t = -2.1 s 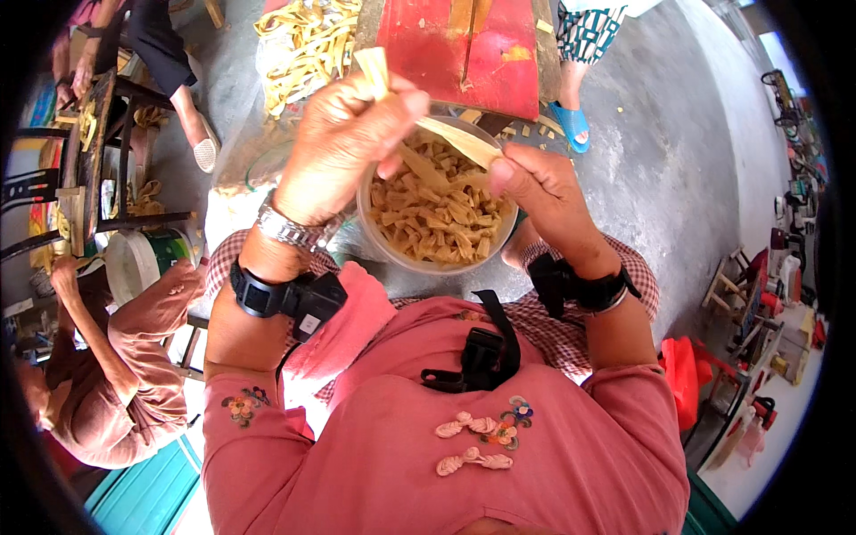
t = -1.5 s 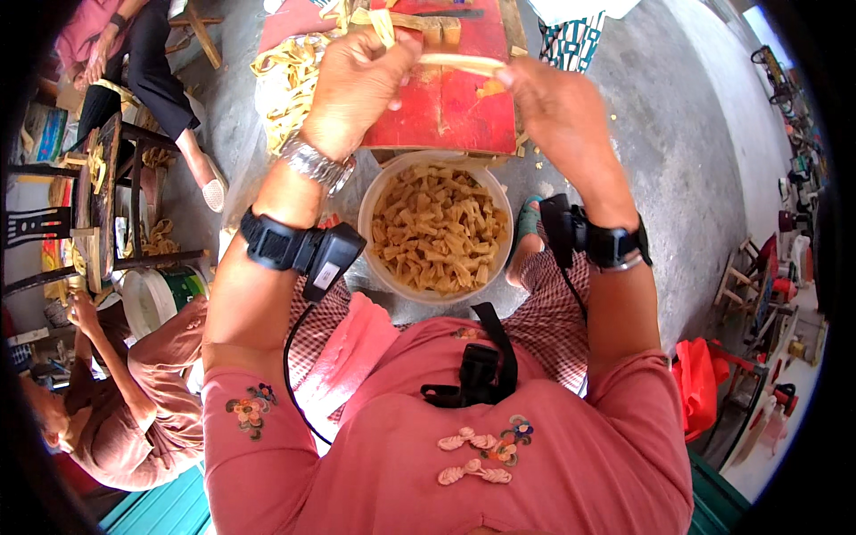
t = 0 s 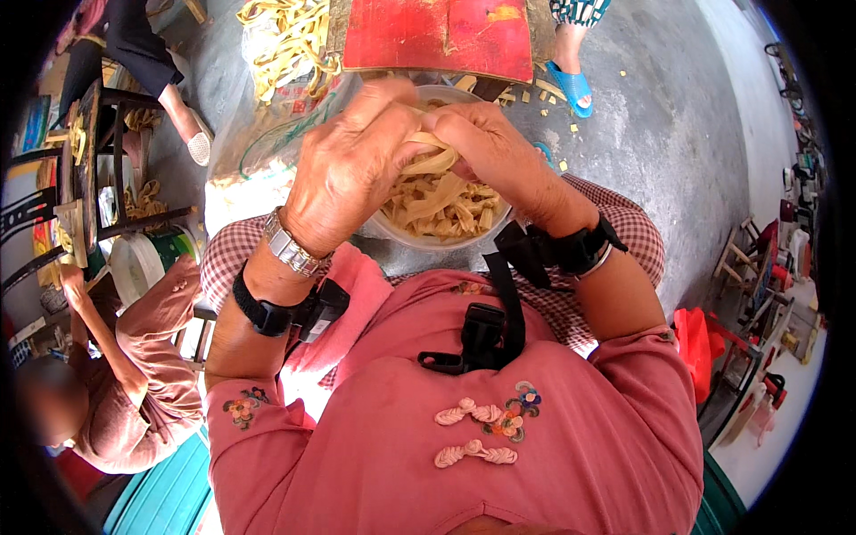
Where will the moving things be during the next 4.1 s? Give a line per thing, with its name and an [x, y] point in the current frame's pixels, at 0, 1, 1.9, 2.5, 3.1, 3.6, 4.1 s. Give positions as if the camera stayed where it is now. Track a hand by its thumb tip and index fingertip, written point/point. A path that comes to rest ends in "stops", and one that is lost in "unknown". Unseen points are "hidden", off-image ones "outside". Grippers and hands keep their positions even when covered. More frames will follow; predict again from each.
long yellow tofu skin strip: [431, 150] [419, 142] [407, 133] [393, 119] [445, 20] [475, 50] [443, 144]
left hand: [414, 139]/[417, 122] [429, 120]/[451, 93] [371, 72]/[442, 98] [428, 118]/[429, 118] [394, 5]/[398, 8] [413, 70]/[403, 74] [415, 174]/[432, 178]
right hand: [434, 125]/[435, 153] [444, 118]/[433, 115] [446, 145]/[442, 159] [438, 147]/[443, 159] [502, 34]/[523, 53] [490, 76]/[497, 75] [361, 270]/[366, 257]

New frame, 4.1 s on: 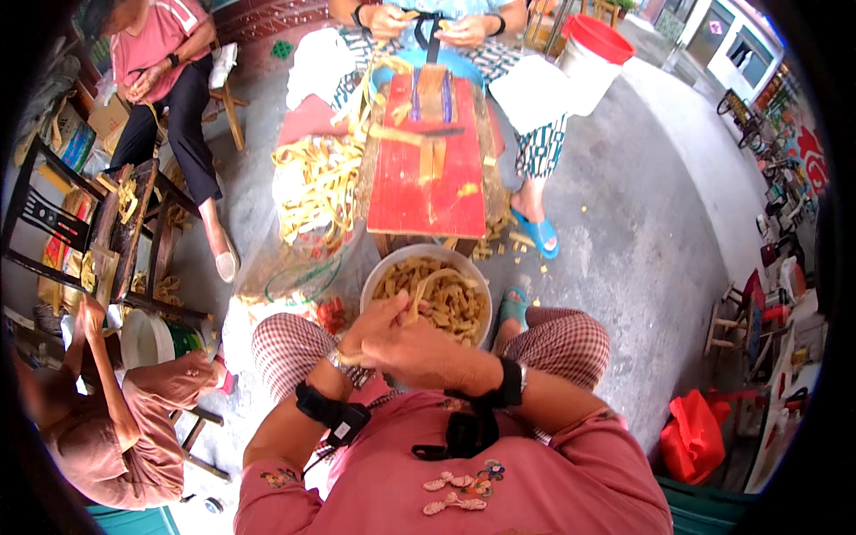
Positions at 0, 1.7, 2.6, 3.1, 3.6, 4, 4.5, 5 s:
long yellow tofu skin strip: [428, 284] [420, 334] [403, 327] [398, 332] [406, 325] [403, 325] [422, 245] [438, 175]
left hand: [409, 307]/[422, 311] [422, 345]/[432, 317] [372, 297]/[421, 304] [358, 290]/[399, 307] [389, 307]/[403, 311] [396, 311]/[398, 308] [390, 231]/[396, 232] [411, 165]/[411, 174]
right hand: [371, 363]/[374, 355] [435, 321]/[418, 322] [448, 330]/[458, 337] [426, 342]/[433, 356] [437, 340]/[443, 350] [425, 338]/[437, 348] [456, 253]/[472, 257] [467, 177]/[475, 172]

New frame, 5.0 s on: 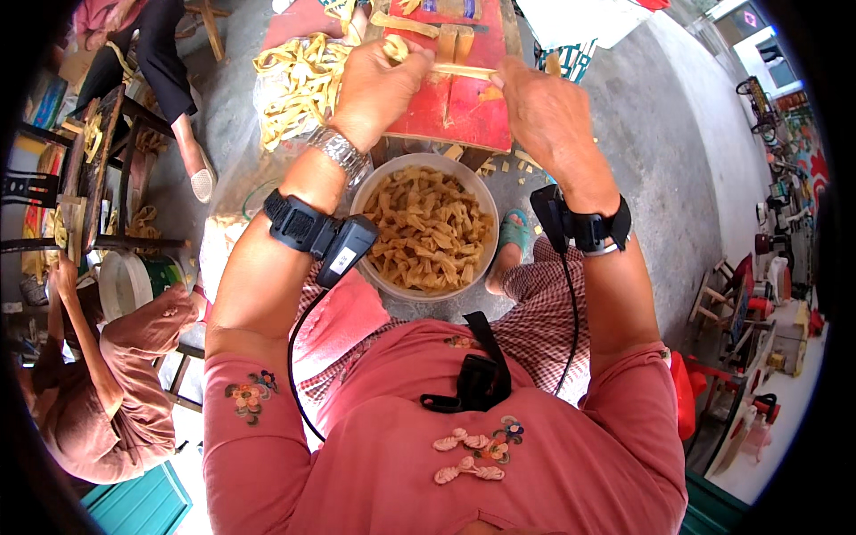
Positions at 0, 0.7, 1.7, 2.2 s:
long yellow tofu skin strip: [461, 71] [441, 189] [428, 238] [409, 268]
left hand: [428, 55]/[427, 67] [412, 244]/[418, 214] [420, 276]/[418, 283] [410, 272]/[411, 252]
right hand: [499, 78]/[508, 75] [396, 264]/[400, 255] [434, 247]/[429, 236] [429, 265]/[420, 264]

